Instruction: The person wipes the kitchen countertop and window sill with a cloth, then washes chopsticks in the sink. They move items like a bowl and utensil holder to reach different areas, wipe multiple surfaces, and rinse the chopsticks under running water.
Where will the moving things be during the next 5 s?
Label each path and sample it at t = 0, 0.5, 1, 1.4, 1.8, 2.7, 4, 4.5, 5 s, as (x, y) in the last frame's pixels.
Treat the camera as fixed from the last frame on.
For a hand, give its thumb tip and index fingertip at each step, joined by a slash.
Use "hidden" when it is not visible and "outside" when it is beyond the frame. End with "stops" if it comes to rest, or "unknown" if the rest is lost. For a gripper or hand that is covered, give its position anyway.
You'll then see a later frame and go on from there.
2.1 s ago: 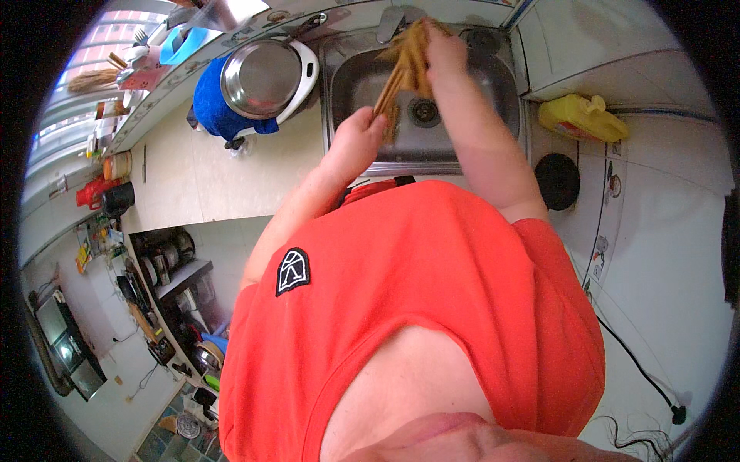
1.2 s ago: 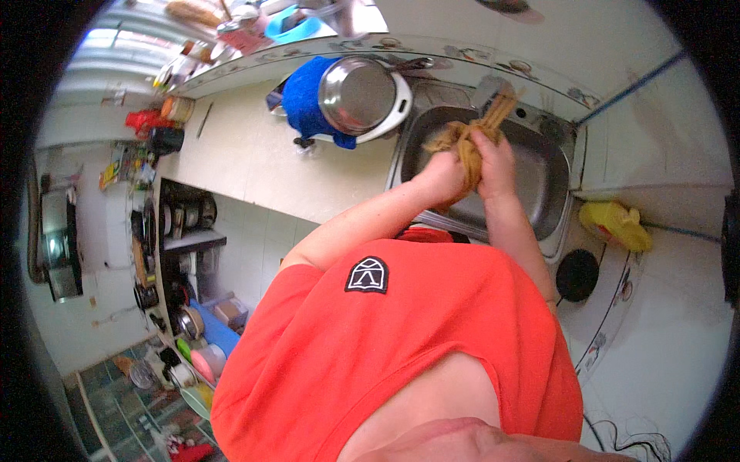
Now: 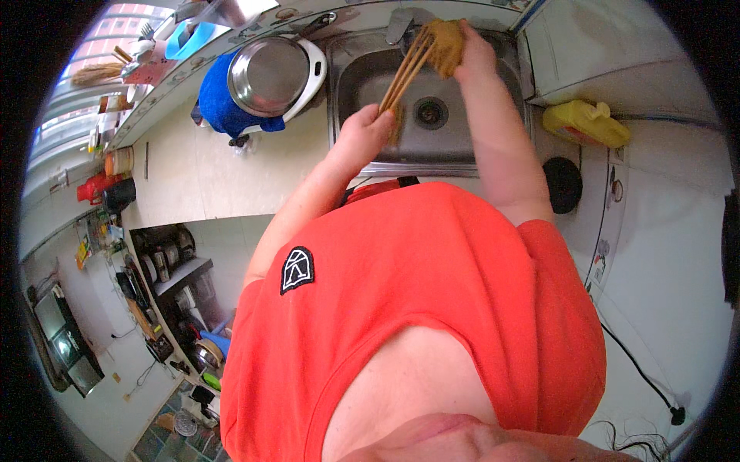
bunch of wooden chopsticks: (405, 73) (418, 53) (394, 100) (401, 81) (381, 114) (387, 105) (398, 101) (391, 112) (395, 103)
yellow-brown cloth: (442, 46) (405, 83) (414, 79) (413, 100) (440, 68) (390, 69) (401, 98) (388, 102) (414, 102)
left hand: (387, 110)/(390, 121) (396, 106)/(391, 107) (392, 118)/(396, 121) (385, 96)/(408, 99) (373, 91)/(396, 108) (390, 113)/(394, 114) (399, 112)/(402, 117) (396, 109)/(399, 116) (391, 111)/(397, 117)
right hand: (454, 25)/(442, 24) (410, 42)/(404, 40) (428, 33)/(423, 38) (427, 53)/(410, 56) (399, 98)/(397, 88) (398, 43)/(394, 42) (394, 88)/(403, 85) (388, 91)/(402, 89) (418, 93)/(411, 90)

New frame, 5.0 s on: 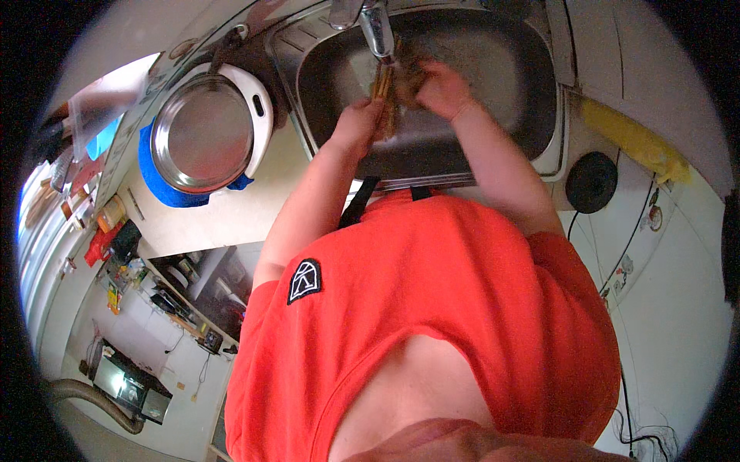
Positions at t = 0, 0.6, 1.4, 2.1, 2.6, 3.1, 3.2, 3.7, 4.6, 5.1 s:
bunch of wooden chopsticks: (382, 87) (383, 87) (388, 94) (381, 98) (386, 79) (388, 87) (396, 94) (398, 87) (397, 96) (380, 99)
yellow-brown cloth: (407, 79) (381, 78) (425, 68) (411, 63) (401, 81) (394, 72) (405, 75) (396, 78) outside outside
left hand: (379, 99)/(388, 104) (393, 97)/(394, 105) (354, 84)/(375, 92) (387, 108)/(392, 114) (391, 97)/(395, 94) (398, 110)/(398, 101) (396, 113)/(395, 104) (400, 106)/(408, 108) (395, 125)/(396, 131) (381, 127)/(384, 132)
right hand: (411, 69)/(400, 61) (375, 69)/(384, 62) (392, 93)/(388, 89) (381, 89)/(376, 78) (402, 81)/(390, 72) (391, 63)/(395, 52) (398, 55)/(405, 50) (388, 78)/(380, 77) unknown

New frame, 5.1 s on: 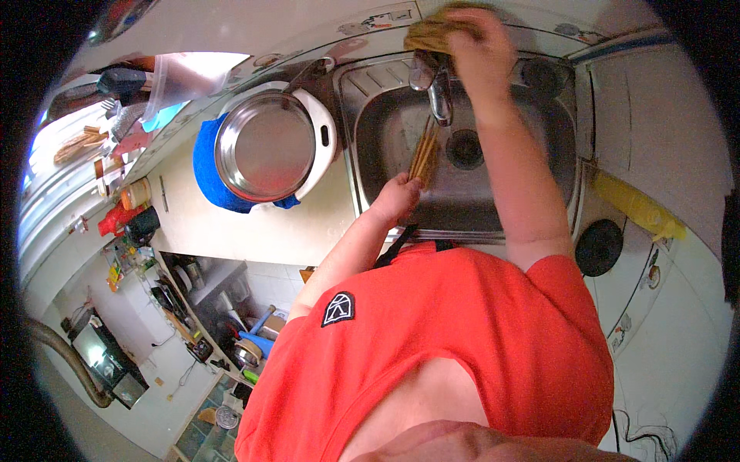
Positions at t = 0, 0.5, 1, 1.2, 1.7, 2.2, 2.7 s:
bunch of wooden chopsticks: (423, 154) (428, 137) (427, 143) (437, 140) (433, 151) (426, 155) hidden
yellow-brown cloth: (439, 32) (479, 129) (460, 135) (434, 144) (462, 121) (453, 147) hidden
left hand: (419, 180)/(421, 185) (429, 158)/(433, 156) (431, 155)/(433, 150) (442, 161)/(444, 166) (434, 171)/(435, 180) (420, 153)/(430, 171) (424, 156)/(431, 168)
right hand: (461, 37)/(456, 18) (474, 136)/(487, 110) (458, 133)/(458, 124) (434, 145)/(435, 134) (472, 113)/(470, 109) (443, 169)/(440, 162) (452, 126)/(450, 117)

